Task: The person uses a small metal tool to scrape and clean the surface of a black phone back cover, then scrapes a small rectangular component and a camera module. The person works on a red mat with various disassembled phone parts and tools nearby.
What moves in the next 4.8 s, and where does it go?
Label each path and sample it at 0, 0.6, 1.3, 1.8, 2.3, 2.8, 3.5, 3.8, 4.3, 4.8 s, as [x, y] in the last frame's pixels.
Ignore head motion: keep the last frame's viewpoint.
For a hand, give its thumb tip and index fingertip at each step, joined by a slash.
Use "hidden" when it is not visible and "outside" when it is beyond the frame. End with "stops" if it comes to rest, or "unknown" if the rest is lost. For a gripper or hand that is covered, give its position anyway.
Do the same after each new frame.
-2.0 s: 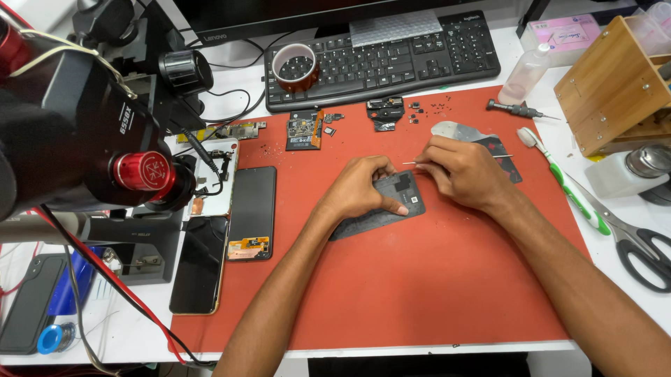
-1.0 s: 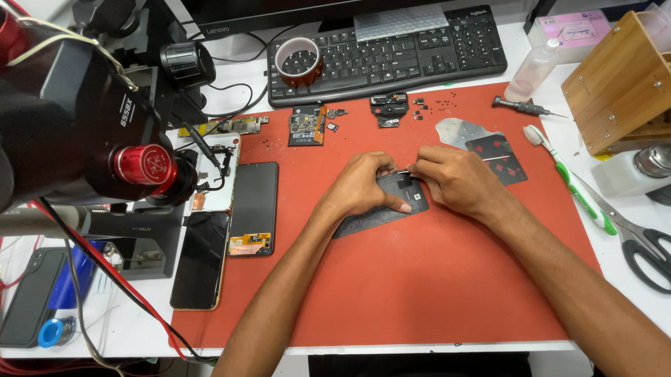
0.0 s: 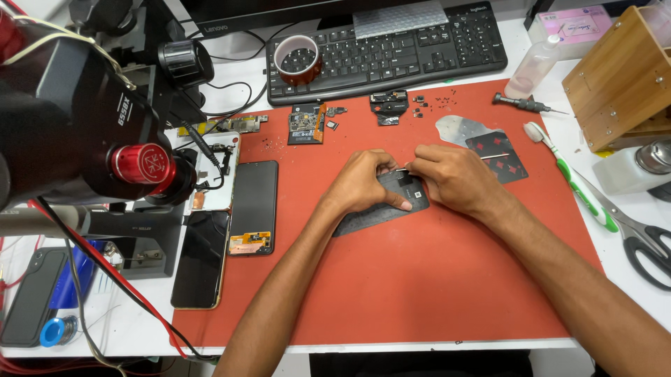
left hand: [404, 210]/[396, 178] [403, 210]/[394, 175] [405, 211]/[394, 176] [405, 210]/[395, 175] [405, 211]/[396, 176] [406, 211]/[395, 177] [404, 202]/[397, 169] [389, 198]/[388, 174] stops

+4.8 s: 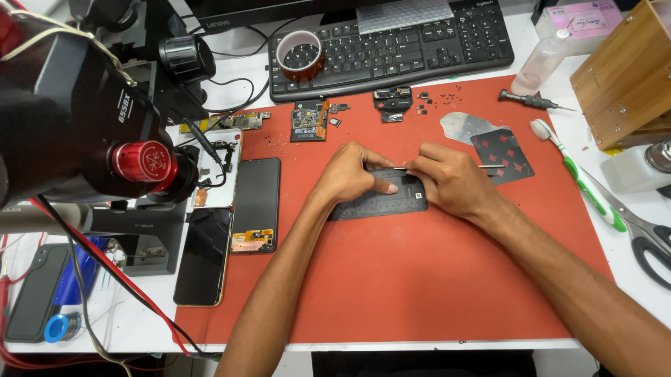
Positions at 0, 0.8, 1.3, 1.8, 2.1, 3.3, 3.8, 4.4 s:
right hand: [415, 165]/[413, 176] [411, 165]/[415, 176] [411, 165]/[417, 178] [413, 163]/[420, 176] [411, 163]/[421, 177] [413, 164]/[419, 172] [421, 153]/[418, 152] [414, 165]/[412, 170]

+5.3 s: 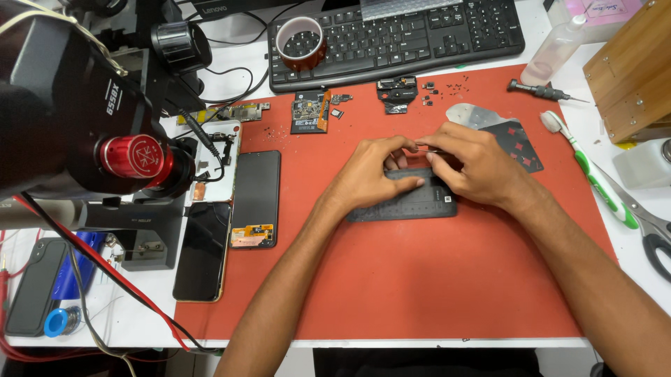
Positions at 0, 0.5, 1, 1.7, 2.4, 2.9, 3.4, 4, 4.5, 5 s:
black phone back cover: [401, 196] [402, 194] [402, 194] [402, 194] [404, 189] [406, 187] [411, 186] [406, 186] [395, 188] [394, 188]
metal tweezers: [459, 154] [459, 160] [460, 159] [470, 151] [472, 159] [472, 158] [473, 154] [477, 150] [467, 155] [467, 147]
left hand: [419, 183]/[418, 152] [411, 152]/[412, 160] [414, 155]/[413, 159] [399, 147]/[401, 154] [362, 139]/[363, 137] [382, 159]/[394, 167] [384, 163]/[396, 164] [382, 165]/[390, 170] [391, 181]/[402, 161] [391, 181]/[402, 157]
right hand: [427, 153]/[418, 146] [425, 161]/[414, 155] [428, 165]/[418, 159] [428, 160]/[424, 151] [428, 164]/[429, 163] [430, 163]/[431, 161] [437, 150]/[435, 154] [438, 144]/[444, 156] [428, 156]/[422, 151] [424, 156]/[424, 158]

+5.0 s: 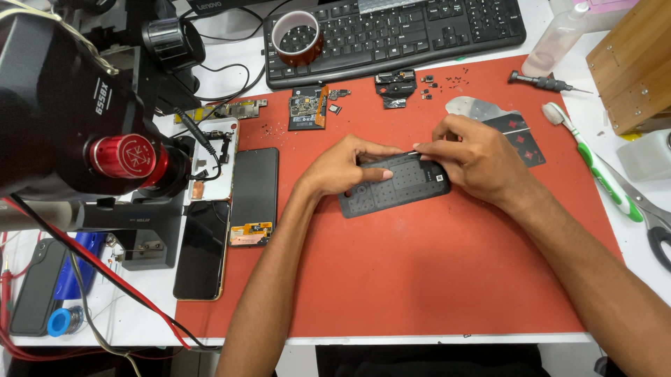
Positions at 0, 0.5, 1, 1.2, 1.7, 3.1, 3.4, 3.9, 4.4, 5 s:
black phone back cover: [394, 184] [394, 185] [395, 185] [393, 182] [390, 181] [404, 171] [404, 171] [404, 171] [411, 175] [413, 161]
metal tweezers: [468, 141] [468, 146] [468, 150] [467, 148] [460, 160] [474, 153] [474, 154] [474, 154] [475, 152] [473, 126]
left hand: [391, 177]/[401, 152] [390, 178]/[402, 152] [392, 178]/[402, 151] [393, 180]/[401, 153] [394, 176]/[403, 157] [365, 153]/[379, 132] [380, 156]/[389, 130] [375, 157]/[390, 133] [381, 162]/[388, 146] [385, 168]/[400, 150]
right hand: [424, 151]/[424, 153] [430, 151]/[419, 155] [423, 147]/[418, 150] [418, 154]/[421, 140] [412, 160]/[409, 159] [440, 153]/[439, 160] [440, 154]/[438, 159] [440, 157]/[436, 159] [440, 156]/[438, 157] [461, 120]/[443, 93]

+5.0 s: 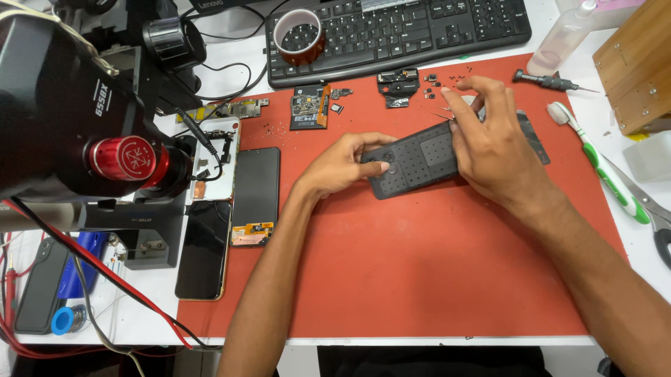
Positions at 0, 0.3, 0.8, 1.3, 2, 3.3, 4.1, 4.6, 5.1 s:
black phone back cover: [415, 160] [415, 171] [418, 178] stops
metal tweezers: [477, 126] [472, 135] [446, 159] stops
left hand: [387, 167]/[402, 149] [389, 189]/[396, 154] [394, 212]/[405, 153] [399, 227]/[419, 151] stops
right hand: [465, 119]/[446, 92] [445, 132]/[429, 116] [417, 173]/[417, 170] [420, 165]/[423, 173] [420, 161]/[425, 177] [423, 159]/[426, 181] [428, 156]/[431, 178] [428, 159]/[427, 183] [427, 160]/[432, 180]

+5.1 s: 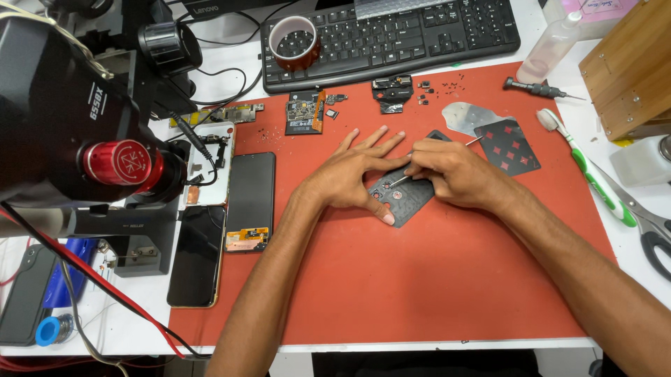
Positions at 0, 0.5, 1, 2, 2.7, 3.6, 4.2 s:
left hand: [394, 229]/[412, 157] [394, 229]/[413, 158] [395, 230]/[414, 162] [394, 231]/[413, 158] [393, 231]/[413, 158] [395, 231]/[415, 159] [399, 207]/[410, 161]

